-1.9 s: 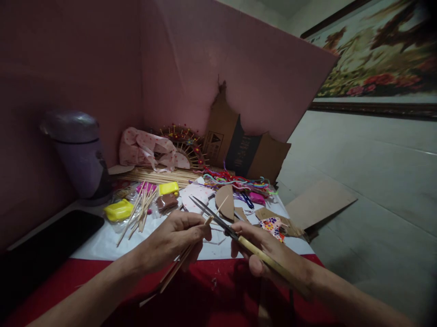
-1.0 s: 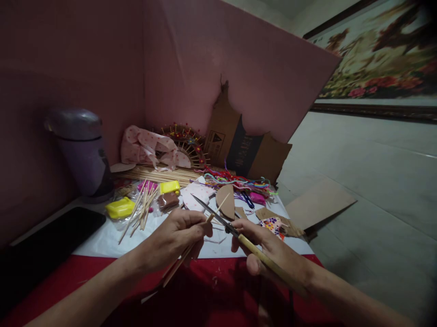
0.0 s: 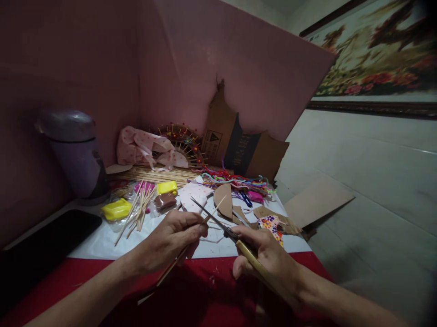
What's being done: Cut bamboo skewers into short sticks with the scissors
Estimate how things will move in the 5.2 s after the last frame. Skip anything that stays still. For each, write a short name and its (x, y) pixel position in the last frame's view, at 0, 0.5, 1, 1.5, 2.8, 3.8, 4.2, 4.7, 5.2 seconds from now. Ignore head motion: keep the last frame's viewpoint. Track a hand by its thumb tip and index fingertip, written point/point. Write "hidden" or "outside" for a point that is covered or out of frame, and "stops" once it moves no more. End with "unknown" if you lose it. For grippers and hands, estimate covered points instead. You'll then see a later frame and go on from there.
gold-handled scissors: (240, 243) (241, 246) (239, 245) (237, 248) (206, 256) (204, 247) stops
bundle of bamboo skewers: (184, 250) (185, 249) (183, 247) (183, 245) (181, 243) (190, 242) (193, 241) (184, 244) (186, 231)
left hand: (207, 227)/(204, 242) (208, 228)/(206, 241) (206, 224)/(204, 240) (201, 230)/(200, 242) (205, 220)/(201, 238) (211, 232)/(196, 249) (211, 232)/(196, 251) (210, 221)/(205, 238) (203, 209)/(200, 223)
right hand: (232, 267)/(233, 252) (231, 268)/(235, 255) (229, 270)/(229, 251) (231, 274)/(228, 250) (213, 259)/(206, 246) (220, 224)/(220, 224) (219, 223)/(227, 235) (220, 214)/(224, 223) (221, 211)/(224, 216)

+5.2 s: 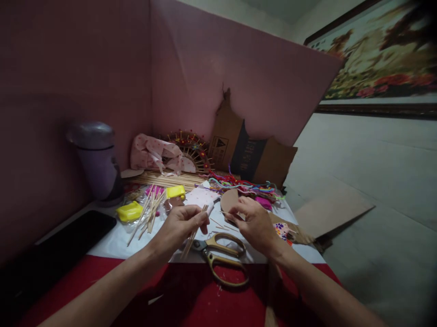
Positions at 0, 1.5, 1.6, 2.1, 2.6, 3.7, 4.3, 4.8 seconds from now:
bundle of bamboo skewers: (194, 233) (157, 212) (163, 212) stops
long bamboo skewer: hidden hidden hidden hidden hidden (181, 205) (228, 205) (229, 180)
thin bamboo skewer: hidden hidden hidden hidden hidden (177, 216) (185, 208) (197, 196)
left hand: (211, 212)/(207, 226) (161, 179)/(160, 189) (173, 177)/(168, 187) (192, 180)/(191, 174) unknown
right hand: (228, 215)/(231, 220) (225, 230)/(225, 235) (225, 229)/(225, 235) (224, 230)/(224, 236) (223, 232)/(222, 238) (223, 232)/(224, 238) (227, 229)/(227, 237) (228, 229)/(230, 242)

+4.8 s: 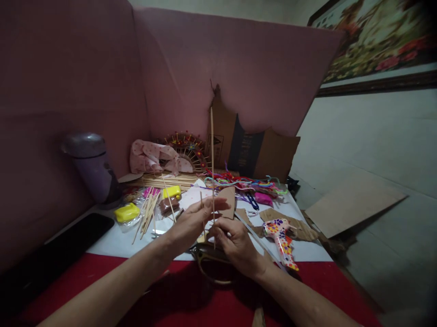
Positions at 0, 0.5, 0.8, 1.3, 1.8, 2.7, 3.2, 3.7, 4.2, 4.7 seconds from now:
long bamboo skewer: (213, 178) (220, 176) (213, 169) (204, 174) (214, 169) (193, 191) (194, 188) (194, 181) (194, 180) (196, 173)
short bamboo stick: (203, 214) hidden hidden hidden hidden hidden (203, 224) (204, 220) (203, 217) (201, 210)
left hand: (212, 199)/(225, 202) (221, 209)/(231, 213) (216, 208)/(217, 216) (208, 208)/(206, 214) (211, 207)/(208, 214) (208, 204)/(201, 210) (208, 205)/(203, 210) (207, 205)/(207, 210) (208, 207)/(207, 213) (206, 199)/(212, 207)
right hand: (213, 227)/(216, 240) (211, 230)/(209, 236) (214, 224)/(212, 229) (217, 219)/(216, 225) (217, 221)/(216, 229) (210, 236)/(210, 235) (208, 238)/(208, 237) (209, 231)/(207, 242) (205, 233)/(208, 244) (203, 234)/(210, 246)

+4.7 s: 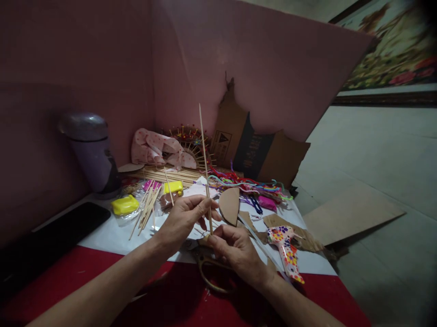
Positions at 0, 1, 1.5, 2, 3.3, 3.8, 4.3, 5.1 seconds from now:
gold-handled scissors: (201, 250) (200, 249) (215, 243) hidden (249, 249) (250, 253) (250, 256) (243, 253)
long bamboo skewer: (206, 169) (204, 159) (202, 172) (209, 187) (216, 219) (219, 218) (221, 220) (220, 210)
short bamboo stick: (208, 210) (199, 208) (193, 215) (191, 227) (185, 248) hidden hidden (200, 223)
left hand: (215, 199)/(220, 208) (209, 197)/(208, 208) (208, 197)/(204, 206) (213, 208)/(204, 217) (210, 230)/(204, 244) (212, 231)/(203, 246) (214, 231)/(205, 246) (207, 221)/(199, 239)
right hand: (209, 236)/(215, 250) (222, 258)/(214, 250) (234, 265)/(222, 234) unknown

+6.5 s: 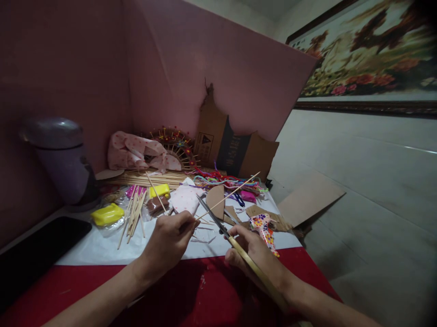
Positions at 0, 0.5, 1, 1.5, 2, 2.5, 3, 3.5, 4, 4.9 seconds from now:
gold-handled scissors: (234, 242) (232, 241) (215, 244) (209, 232) (208, 229) stops
long bamboo skewer: (210, 209) (209, 209) (196, 185) (201, 190) (210, 211) (208, 212) (191, 228) (186, 225) (181, 250) (182, 217)
short bamboo stick: hidden hidden (176, 204) (181, 209) (184, 215) (187, 221) (190, 228) (187, 222) (184, 241) (182, 217)
pointed bamboo skewer piece: hidden hidden hidden hidden hidden hidden (247, 215) (218, 220) (197, 228) (184, 203)
left hand: (198, 223)/(194, 234) (195, 220)/(194, 229) (184, 201)/(181, 211) (191, 204)/(192, 212) (200, 218)/(193, 234) (198, 220)/(193, 235) (203, 222)/(197, 237) (198, 211)/(196, 225) (200, 218)/(200, 226) (191, 212)/(186, 214)
right hand: (222, 253)/(229, 246) (217, 254)/(228, 243) (210, 264)/(213, 242) (219, 235)/(209, 226) (213, 213)/(212, 207) (212, 212)/(217, 216) (219, 213)/(221, 220) (213, 211)/(212, 217) (197, 263)/(191, 258) (223, 207)/(219, 202)

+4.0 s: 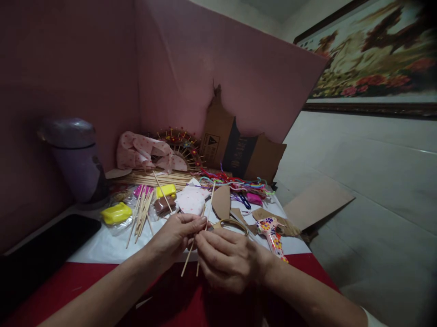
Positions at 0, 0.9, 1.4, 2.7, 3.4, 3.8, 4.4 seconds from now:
long bamboo skewer: (190, 252) (190, 218) (192, 219) (199, 229) (193, 217) (193, 219) (190, 224)
short bamboo stick: (193, 242) (190, 218) (192, 219) (198, 229) (193, 217) (192, 220) (190, 224)
pointed bamboo skewer piece: (206, 229) (192, 204) (195, 205) (192, 215) (190, 206) (191, 207) (187, 211)
left hand: (209, 220)/(208, 227) (199, 213)/(194, 214) (196, 227)/(193, 229) (205, 219)/(196, 218) (196, 200)/(200, 209) (198, 202)/(201, 212) (191, 199)/(195, 210)
right hand: (206, 265)/(199, 260) (231, 209)/(228, 203) (230, 211)/(226, 209) (205, 233)/(202, 253) (198, 243)/(201, 260) (195, 246)/(199, 262) (195, 256)/(198, 258)

